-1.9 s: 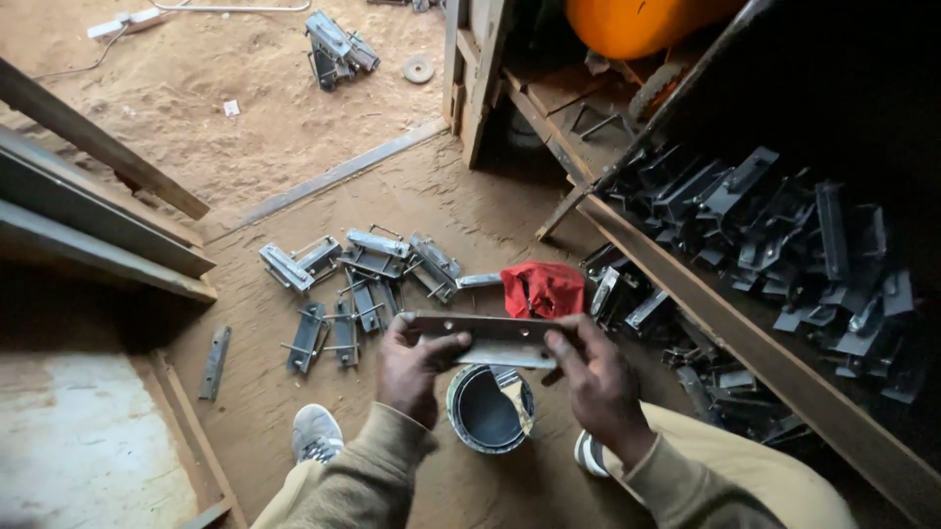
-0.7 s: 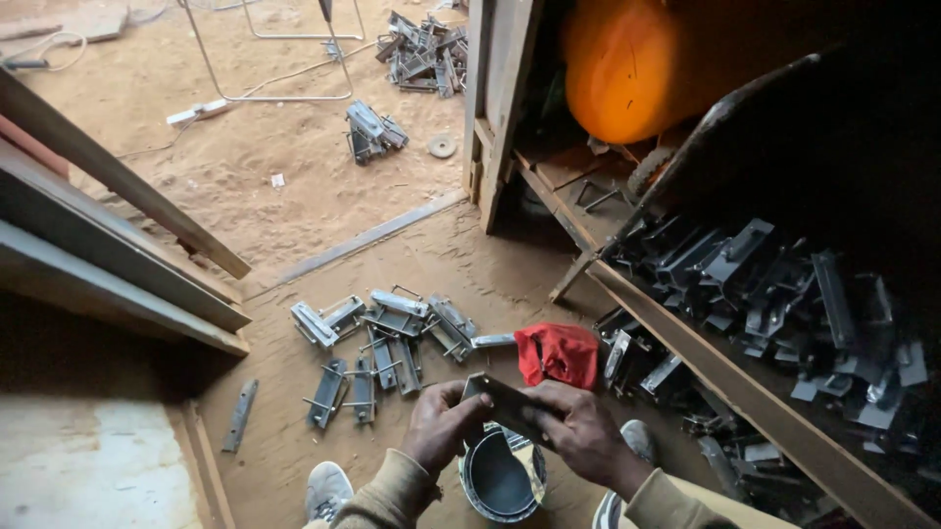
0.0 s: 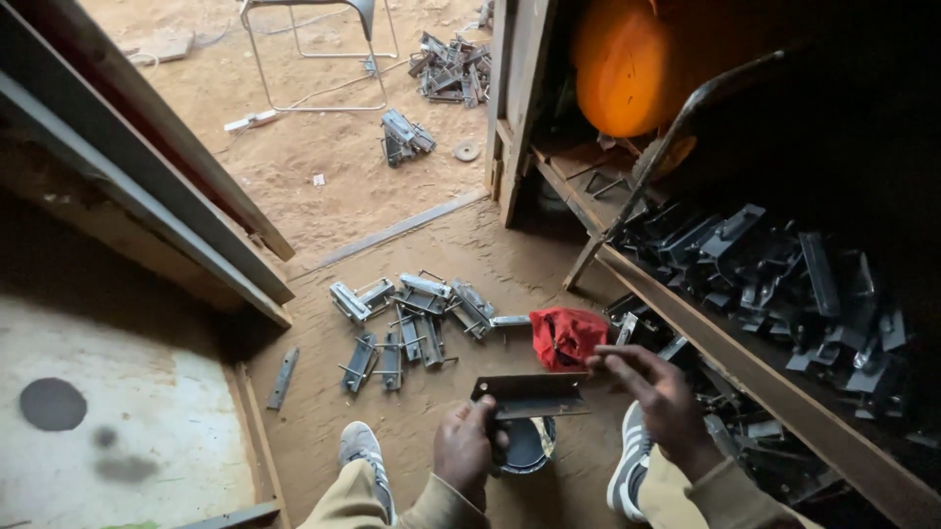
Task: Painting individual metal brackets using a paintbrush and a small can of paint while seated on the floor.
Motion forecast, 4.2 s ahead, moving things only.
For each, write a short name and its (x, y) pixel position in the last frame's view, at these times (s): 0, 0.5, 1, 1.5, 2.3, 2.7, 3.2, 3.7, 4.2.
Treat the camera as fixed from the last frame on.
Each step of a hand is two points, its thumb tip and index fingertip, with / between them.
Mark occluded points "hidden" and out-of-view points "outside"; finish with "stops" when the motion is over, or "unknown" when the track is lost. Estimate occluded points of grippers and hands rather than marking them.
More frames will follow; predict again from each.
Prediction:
metal angle bracket with holes: (529, 395) (493, 400) (507, 386) (500, 435) (461, 430) (451, 428) (448, 432) (448, 429) (453, 425)
paintbrush with green-tipped handle: (543, 433) (543, 433) (543, 433) (543, 433) (543, 433) (534, 422) (527, 441) stops
left hand: (482, 398)/(495, 417) (459, 408)/(474, 421) (478, 398)/(495, 414) (471, 436)/(475, 454) (438, 432)/(446, 455) (426, 441)/(439, 453) stops
right hand: (615, 363)/(595, 353) (613, 357)/(592, 362) (586, 369)/(565, 375) (603, 383)/(587, 388) (567, 434)/(583, 442) (551, 447)/(562, 446) (553, 447)/(556, 453) (540, 442)/(542, 443) (543, 450)/(542, 447)

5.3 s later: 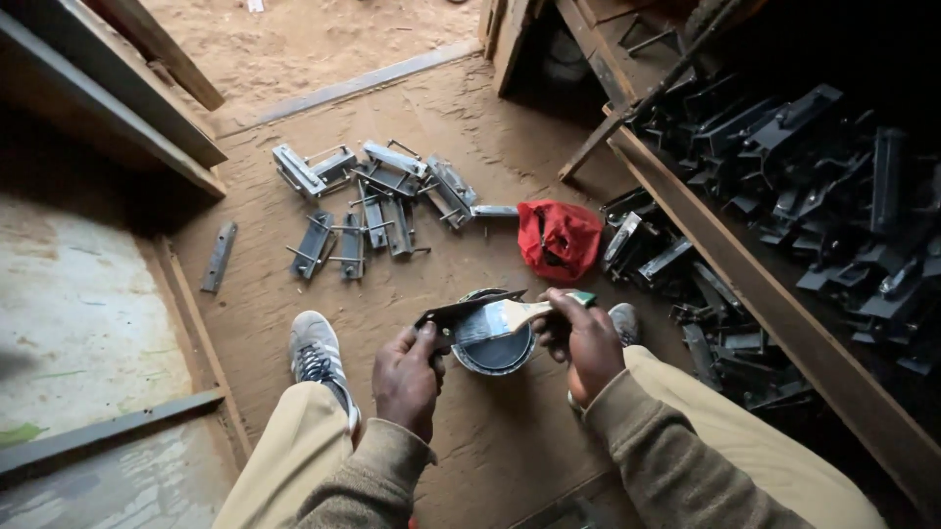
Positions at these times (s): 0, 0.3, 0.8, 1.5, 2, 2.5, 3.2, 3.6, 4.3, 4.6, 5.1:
metal angle bracket with holes: (468, 314) (464, 315) (464, 316) (457, 314) (453, 308) (450, 310) (435, 302) (448, 307) (475, 326) stops
paintbrush with green-tipped handle: (520, 313) (564, 297) (563, 296) (571, 283) (568, 287) (590, 281) (552, 278) (565, 265) (497, 296) (507, 298) (517, 301)
left hand: (427, 320)/(445, 345) (420, 328)/(439, 340) (421, 325)/(437, 339) (412, 326)/(427, 335) (408, 324)/(421, 330) (402, 328)/(416, 335) (426, 318)/(424, 329) (422, 302)/(419, 324) (441, 311)/(448, 334) (441, 311)/(450, 339) (427, 312)/(439, 340)
right hand: (554, 289)/(543, 300) (602, 285)/(587, 292) (596, 284)/(584, 299) (603, 276)/(585, 284) (596, 287)/(584, 287) (615, 284)/(607, 286) (585, 294)/(571, 286) (614, 280)/(591, 276) (520, 337)/(510, 313) (529, 339)/(523, 320) (541, 334)/(536, 320)

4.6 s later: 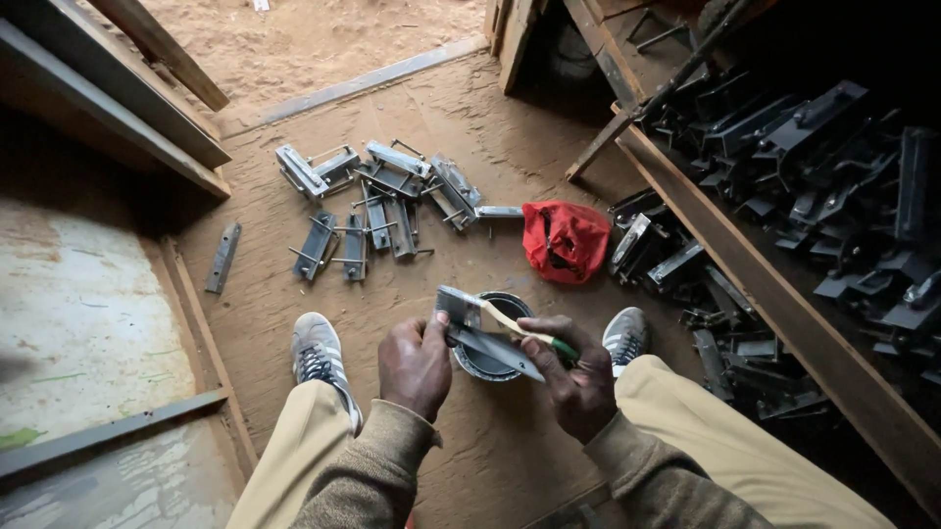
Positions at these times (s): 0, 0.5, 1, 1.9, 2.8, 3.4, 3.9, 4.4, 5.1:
metal angle bracket with holes: (482, 336) (478, 331) (450, 312) (469, 327) (455, 317) (447, 317) (444, 313) (439, 305) (441, 303)
paintbrush with green-tipped handle: (500, 319) (510, 325) (534, 314) (509, 319) (510, 322) (528, 318) (539, 318) (563, 297) (543, 302)
left hand: (439, 317)/(449, 345) (426, 318)/(437, 346) (395, 314)/(409, 335) (417, 316)/(427, 350) (406, 305)/(415, 337) (398, 314)/(412, 339) (390, 316)/(402, 332) (383, 312)/(394, 325) (376, 307)/(385, 323)
right hand: (529, 347)/(523, 327) (542, 342)/(537, 327) (560, 319)/(560, 311) (544, 336)/(532, 315) (533, 345)/(527, 325) (550, 331)/(547, 319) (545, 326)/(544, 318) (590, 298)/(580, 289) (571, 304)/(564, 298)

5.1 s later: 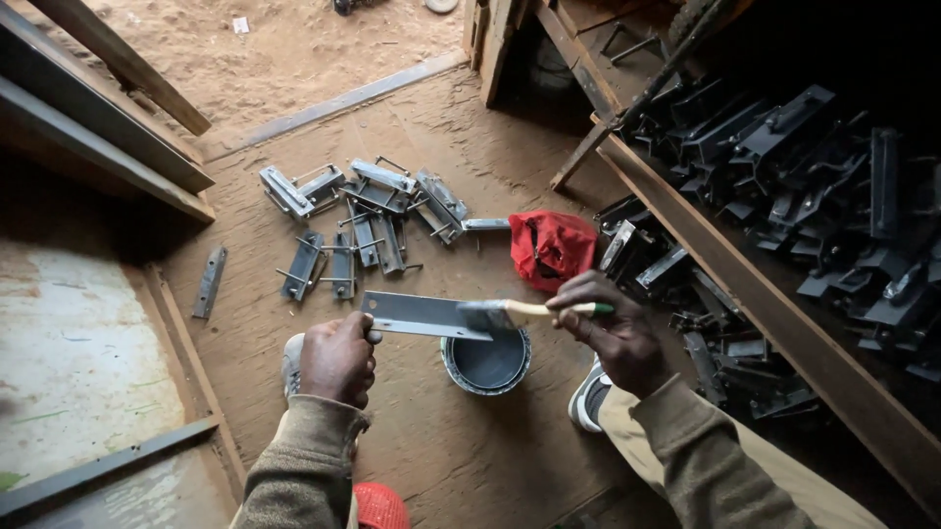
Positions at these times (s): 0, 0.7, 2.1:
metal angle bracket with holes: (426, 316) (467, 358) (474, 353)
paintbrush with green-tipped handle: (526, 312) (515, 307) (493, 315)
left hand: (360, 323)/(370, 339) (433, 329)/(432, 360) (422, 340)/(429, 361)
right hand: (553, 312)/(547, 307) (535, 307)/(529, 303) (523, 324)/(515, 317)

